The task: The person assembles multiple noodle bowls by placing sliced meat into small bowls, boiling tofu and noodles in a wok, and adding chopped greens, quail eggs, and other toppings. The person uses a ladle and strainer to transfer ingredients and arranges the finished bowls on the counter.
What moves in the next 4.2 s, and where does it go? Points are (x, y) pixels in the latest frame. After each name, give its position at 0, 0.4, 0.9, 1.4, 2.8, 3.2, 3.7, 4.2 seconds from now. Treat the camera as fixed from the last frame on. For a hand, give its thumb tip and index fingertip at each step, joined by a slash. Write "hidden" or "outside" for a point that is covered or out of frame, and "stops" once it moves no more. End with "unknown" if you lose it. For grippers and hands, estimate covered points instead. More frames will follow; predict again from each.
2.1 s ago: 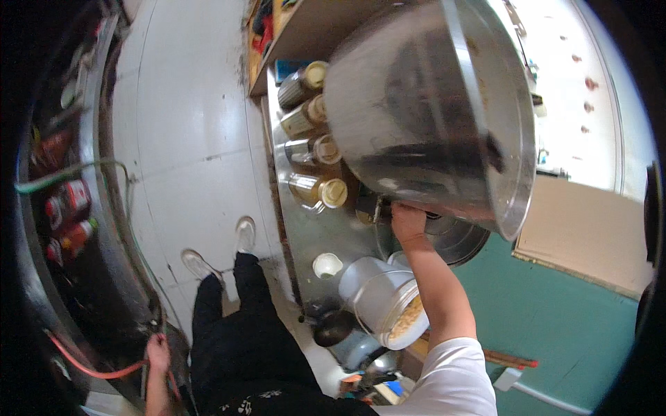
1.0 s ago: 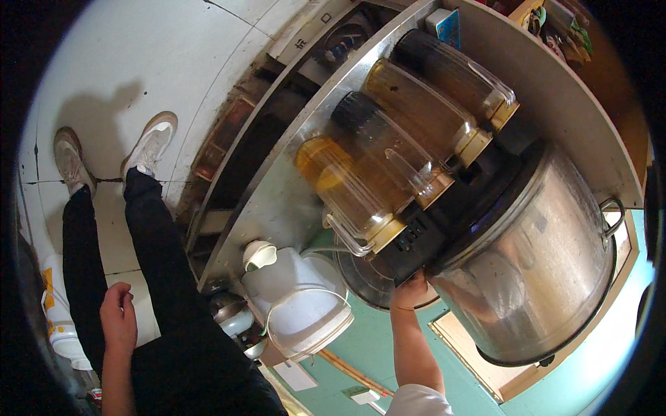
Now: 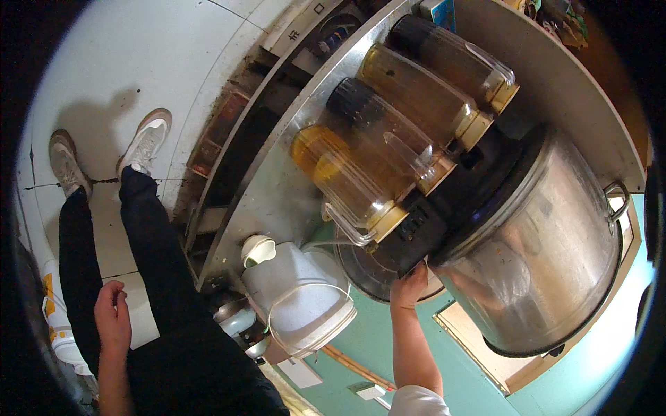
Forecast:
left hand: (118, 296)/(119, 287) (118, 294)/(119, 285) (120, 293)/(121, 284) (116, 292)/(117, 284) (114, 289)/(115, 280) (112, 291)/(112, 281) (109, 317)/(109, 306) unknown
right hand: (409, 266)/(414, 254) (408, 266)/(414, 254) (407, 265)/(416, 253) (412, 264)/(416, 254) (412, 266)/(416, 257) (413, 265)/(416, 256) (397, 274)/(395, 269) (369, 227)/(366, 218)

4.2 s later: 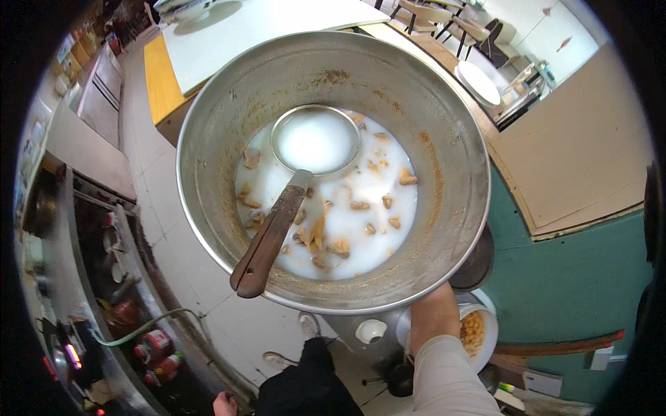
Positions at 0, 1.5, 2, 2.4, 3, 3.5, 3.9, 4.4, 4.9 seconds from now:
large steel pot lid: (475, 260) (607, 245) hidden hidden hidden hidden outside (310, 124) (331, 147)
wooden-handled soup ladle: (300, 179) (312, 160) (314, 147) (361, 127) (352, 110) (318, 178) (244, 209) hidden hidden
left hand: (231, 397)/(228, 397) (296, 261)/(281, 230) (199, 193)/(231, 171) (284, 194)/(301, 172) (283, 173)/(291, 165) (290, 203)/(294, 200) (169, 131)/(176, 119) (143, 328)/(144, 325) (184, 376)/(185, 374)
right hand: (436, 240)/(429, 237) (602, 244)/(601, 266) unknown

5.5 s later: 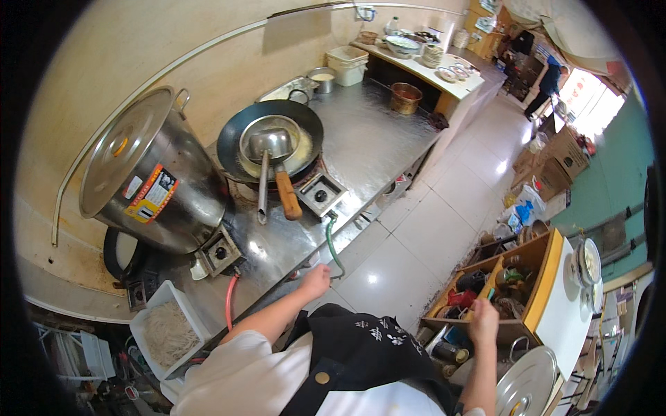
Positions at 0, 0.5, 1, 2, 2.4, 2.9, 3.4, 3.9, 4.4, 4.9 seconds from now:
all-steel ladle: (267, 154) (268, 148) (265, 97) (262, 86) (258, 77) (266, 102) (263, 92) (282, 116) (274, 131) (270, 138)
wooden-handled mesh strainer: (279, 166) (279, 166) (277, 140) (268, 128) (263, 127) (280, 141) (286, 140) (282, 150) stops
left hand: (324, 275)/(322, 270) (268, 211)/(251, 202) (259, 181)/(247, 174) (268, 176)/(258, 170) (262, 173)/(250, 166) (272, 187)/(260, 182) (270, 181)/(260, 176) (293, 195)/(278, 189) (281, 192)/(276, 191) (270, 207)/(260, 203)
right hand: (477, 304)/(477, 307) (341, 226)/(337, 224) (288, 194)/(287, 204) (339, 166)/(338, 172) (340, 174)/(336, 179) (340, 172)/(342, 175) (343, 167)/(342, 172) (339, 174)/(336, 180) (336, 177)/(333, 184) (365, 175)/(365, 190)

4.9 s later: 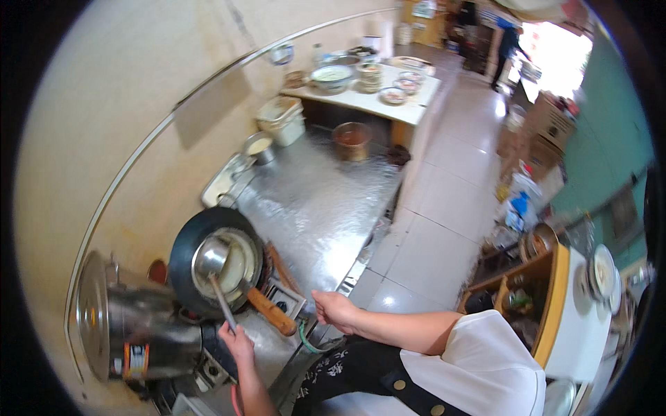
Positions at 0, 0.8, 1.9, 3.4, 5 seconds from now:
all-steel ladle: (212, 262) hidden (193, 257) (194, 263) (207, 281)
blue-rimmed tofu bowl: (603, 272) (604, 271) (586, 225) (329, 174) (368, 177)
left hand: (238, 327)/(229, 323) (279, 307)/(271, 304) (224, 316)/(223, 320) (233, 322)/(232, 323) (231, 336)/(237, 335)
right hand: (313, 290)/(317, 307) (601, 296)/(601, 306) (586, 257)/(580, 245) (380, 202)/(362, 202) (365, 217)/(355, 209)

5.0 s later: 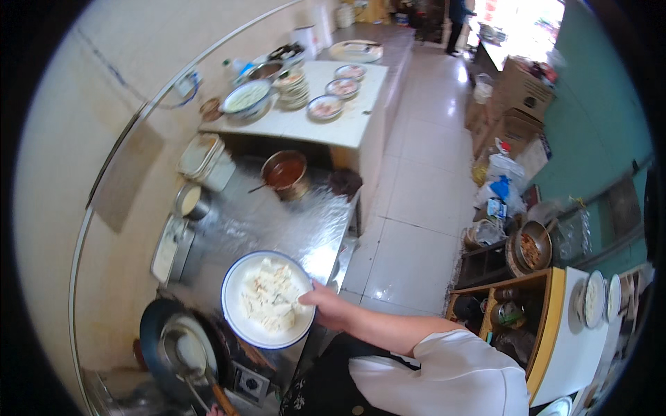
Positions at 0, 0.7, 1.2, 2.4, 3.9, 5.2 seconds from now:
all-steel ladle: (177, 356) (167, 329) hidden outside stops
wooden-handled mesh strainer: (198, 362) (198, 362) (198, 362) (198, 362) (180, 355) (181, 344)
blue-rimmed tofu bowl: (268, 300) (268, 327) (233, 360) (202, 364) (136, 344) (264, 327)
left hand: (211, 408)/(216, 405) (209, 402)/(205, 400) outside outside outside/(221, 411) (289, 390)/(290, 388)
right hand: (299, 300)/(291, 279) (321, 299)/(308, 285) (277, 331)/(267, 310) (252, 334)/(240, 313) (165, 340)/(138, 317) (293, 315)/(298, 315)

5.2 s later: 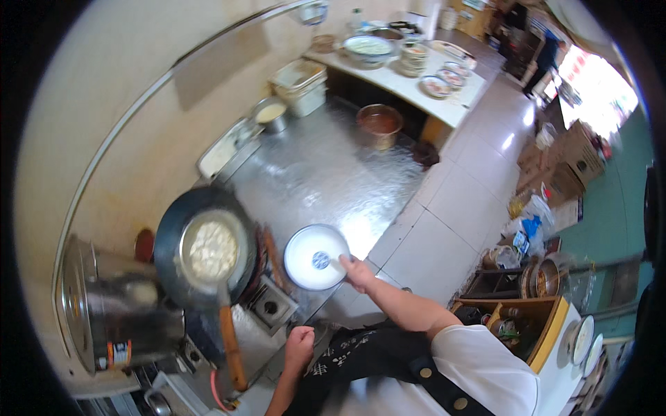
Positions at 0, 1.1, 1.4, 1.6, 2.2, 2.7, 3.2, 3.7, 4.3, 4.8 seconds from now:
steel fridge door: hidden (462, 123) (462, 123) (462, 123) (462, 123) (469, 133) (478, 144) (488, 192) (470, 150) (470, 150)
blue-rimmed bowl of chopped greens: hidden hidden hidden hidden hidden hidden (441, 118) (441, 118) (433, 118) (458, 134)
left hand: (311, 332)/(311, 331) (425, 211)/(420, 212) (455, 153)/(452, 156) (454, 157)/(450, 159) (476, 121)/(471, 122) (485, 97)/(478, 100) (520, 133)/(517, 138) (533, 173)/(531, 174) (490, 133)/(488, 134) (470, 141)/(466, 146)
right hand: (344, 256)/(342, 260) (512, 211)/(509, 208) (515, 237)/(514, 238) (514, 233)/(512, 236) (515, 121)/(513, 121) (510, 132)/(508, 134) (492, 122)/(492, 124) (437, 122)/(435, 125) (434, 123)/(430, 126) (463, 131)/(457, 135)

